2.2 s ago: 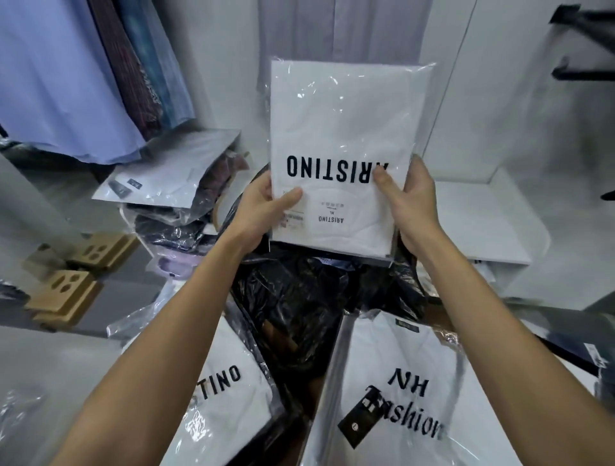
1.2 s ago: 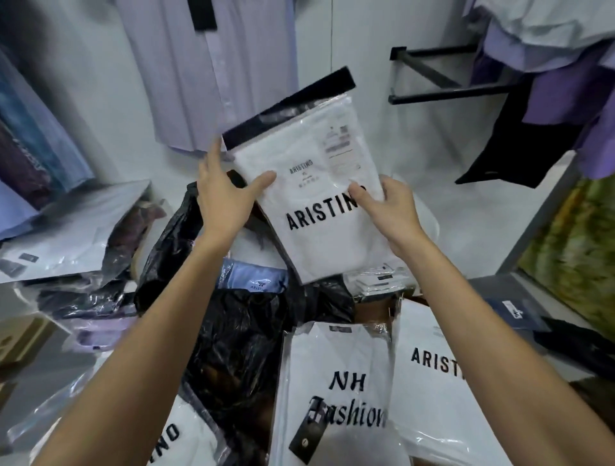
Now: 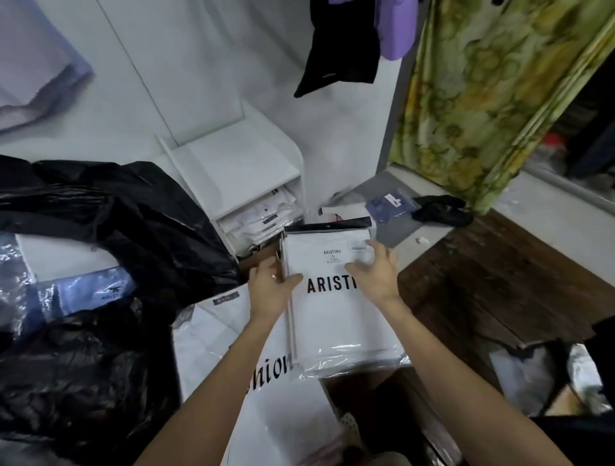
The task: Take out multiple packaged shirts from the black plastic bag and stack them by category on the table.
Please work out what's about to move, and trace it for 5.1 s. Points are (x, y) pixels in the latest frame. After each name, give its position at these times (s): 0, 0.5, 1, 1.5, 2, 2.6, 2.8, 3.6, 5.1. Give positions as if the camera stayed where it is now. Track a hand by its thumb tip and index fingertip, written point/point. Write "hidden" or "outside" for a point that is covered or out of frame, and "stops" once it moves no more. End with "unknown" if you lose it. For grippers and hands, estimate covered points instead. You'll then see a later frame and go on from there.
white ARISTINO packaged shirt: (338, 293) (282, 309) (282, 309) (282, 309) (282, 309) (282, 309) (282, 309) (282, 309) hidden
white ARISTINO packaged shirt: (62, 258) (62, 258) (50, 258) outside outside (30, 234) (66, 198) (290, 219) (290, 284)
periwinkle blue packaged polo shirt: (82, 293) (82, 293) (82, 293) (82, 293) (82, 293) (82, 293) (82, 293) (82, 293) (97, 271)
left hand: (304, 275)/(283, 266) (94, 289)/(85, 292) (48, 265)/(55, 280) outside outside outside outside (268, 212)/(255, 204) (93, 277)/(74, 289)
right hand: (344, 267)/(364, 245) (144, 270)/(147, 241) (61, 283)/(52, 259) outside outside/(22, 162) (23, 182)/(59, 173) (89, 151)/(116, 158) (323, 193)/(330, 187) (126, 268)/(127, 248)

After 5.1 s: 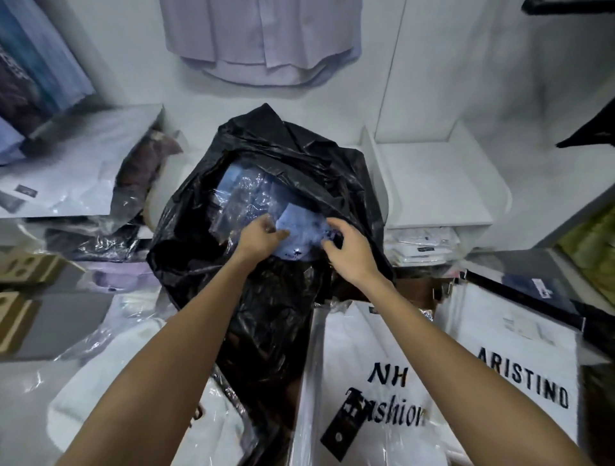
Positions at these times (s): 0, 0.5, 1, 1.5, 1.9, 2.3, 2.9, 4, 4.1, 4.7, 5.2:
periwinkle blue packaged polo shirt: (296, 231) (207, 196) (210, 164) (222, 166) (102, 332) (138, 421) (150, 414) stops
gray packaged polo shirt: hidden hidden hidden hidden hidden hidden (254, 229) (247, 220) (237, 215) (254, 199) (241, 171)
left hand: (288, 233)/(274, 236) (178, 185)/(162, 188) (173, 183)/(145, 139) (181, 187)/(177, 157) (47, 350)/(27, 334) (103, 421)/(54, 432) (255, 273)/(252, 259) (237, 203)/(234, 211) (229, 188)/(223, 195) (181, 179)/(196, 211) (154, 128)/(133, 114)
right hand: (322, 241)/(326, 223) (205, 232)/(223, 195) (233, 162)/(221, 133) (262, 182)/(273, 144) (143, 325)/(142, 295) (165, 414)/(175, 368) (280, 292)/(281, 279) (265, 236)/(281, 200) (244, 246)/(265, 195) (261, 166)/(263, 154) (333, 189)/(336, 152)

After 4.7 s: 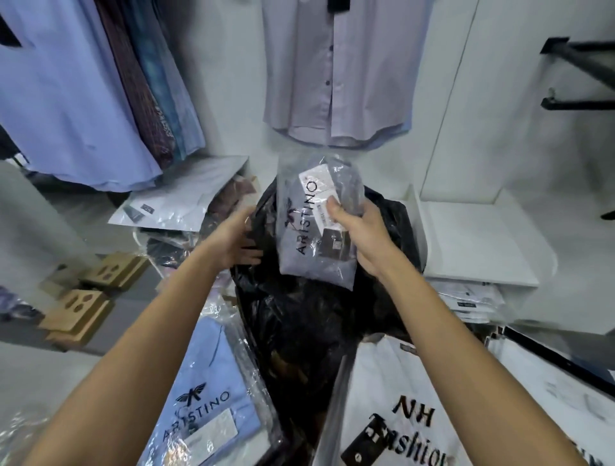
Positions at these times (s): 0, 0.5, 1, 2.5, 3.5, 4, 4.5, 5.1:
gray packaged polo shirt: (317, 221) (313, 202) (221, 262) (210, 423) (210, 423) (210, 423) (210, 423) hidden
dark blue packaged polo shirt: hidden hidden hidden (344, 255) (302, 206) (355, 210) (223, 292) (183, 405)
left hand: (263, 208)/(267, 233) (259, 172)/(245, 163) (188, 165)/(169, 164) (331, 263)/(314, 252) (271, 205)/(240, 178) (329, 199)/(321, 179) (196, 246)/(178, 243) (167, 374)/(106, 375)
right hand: (323, 203)/(325, 194) (373, 224)/(378, 198) (256, 259)/(260, 243) (369, 251)/(377, 238) (316, 200)/(314, 188) (370, 180)/(370, 171) (256, 266)/(254, 249) (201, 377)/(218, 336)

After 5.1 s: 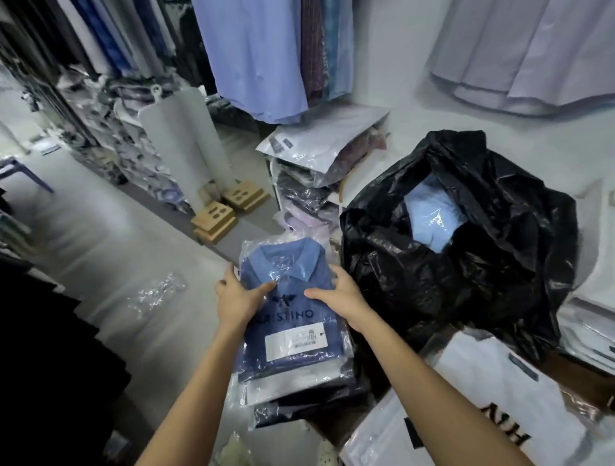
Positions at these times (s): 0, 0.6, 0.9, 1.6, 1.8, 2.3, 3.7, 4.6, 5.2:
dark blue packaged polo shirt: (288, 307) (325, 248) (325, 248) (325, 248) (325, 248) (325, 248) (325, 248) (325, 248) (301, 359)
light blue packaged polo shirt: (432, 213) (432, 213) (435, 204) (433, 188) (434, 150) (426, 150) (294, 139) (282, 294) (304, 295)
left hand: (275, 282)/(234, 265) (430, 230)/(421, 210) (433, 224)/(433, 212) (401, 213)/(406, 185) (400, 189)/(385, 135) (406, 121)/(405, 111) (281, 119)/(276, 121) (264, 282)/(255, 289) (294, 293)/(271, 280)
right hand: (301, 295)/(320, 269) (454, 228)/(465, 213) (446, 238)/(455, 230) (443, 188)/(444, 183) (457, 147)/(457, 145) (507, 89)/(488, 95) (366, 123)/(406, 78) (293, 272)/(329, 267) (317, 279)/(340, 282)

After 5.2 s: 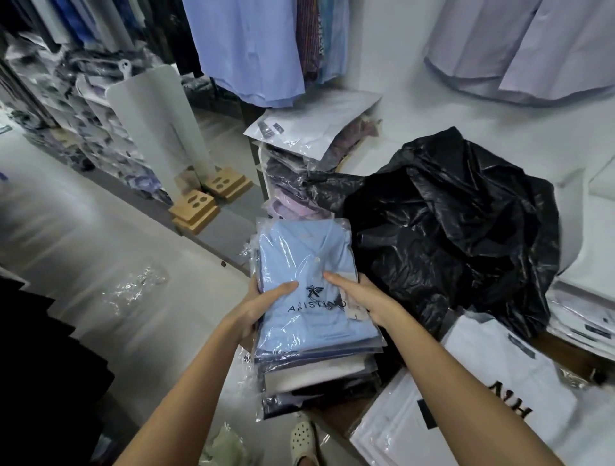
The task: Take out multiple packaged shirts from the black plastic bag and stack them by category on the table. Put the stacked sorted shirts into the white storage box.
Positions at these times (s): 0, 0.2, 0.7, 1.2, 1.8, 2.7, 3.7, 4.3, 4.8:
light blue packaged polo shirt: (309, 286) (303, 291) (308, 290) (322, 262) (322, 262) (322, 262) (322, 262) (322, 262) hidden
black plastic bag: (452, 235) (452, 235) (452, 235) (443, 227) (471, 215) (471, 221) (443, 249) (445, 234) (445, 234)
left hand: (299, 284)/(270, 271) (289, 288)/(262, 275) (277, 228)/(241, 226) (429, 238)/(426, 204) (487, 244)/(464, 261) (603, 266)/(574, 271) (484, 325)/(468, 317) (495, 224)/(500, 226) outside
right hand: (322, 270)/(340, 272) (315, 274)/(336, 272) (314, 279)/(326, 272) (463, 239)/(481, 225) outside outside (511, 266)/(524, 206) outside outside

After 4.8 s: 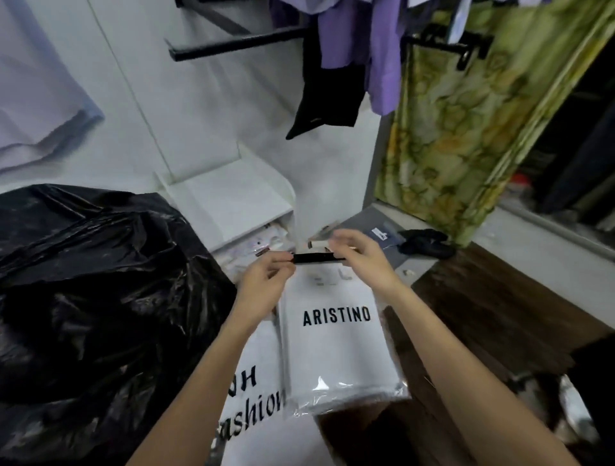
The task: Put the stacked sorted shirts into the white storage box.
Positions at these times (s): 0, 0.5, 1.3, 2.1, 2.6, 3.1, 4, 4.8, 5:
white ARISTINO packaged shirt: (338, 327) (332, 331) (330, 309) (262, 209) (229, 189) stops
stack of white ARISTINO packaged shirts: (338, 331) (333, 333) (330, 295) (259, 200) (232, 191) stops
stack of white NH Fashion packaged shirts: (259, 404) (259, 404) (259, 404) (259, 404) (259, 404) (259, 404) (250, 431) (288, 396) (308, 378)
left hand: (290, 269)/(294, 261) (313, 285)/(289, 297) (311, 316)/(288, 288) (250, 209)/(229, 201) (228, 180)/(187, 182) (225, 192)/(199, 183) (207, 417)/(165, 421) (252, 366)/(251, 400) (279, 355)/(253, 374)
right hand: (331, 243)/(330, 236) (343, 298)/(350, 302) (354, 319)/(350, 291) (275, 198)/(281, 183) (230, 169)/(246, 177) (241, 182)/(247, 173) (258, 366)/(274, 373) (292, 330)/(301, 338) (311, 324)/(326, 324)

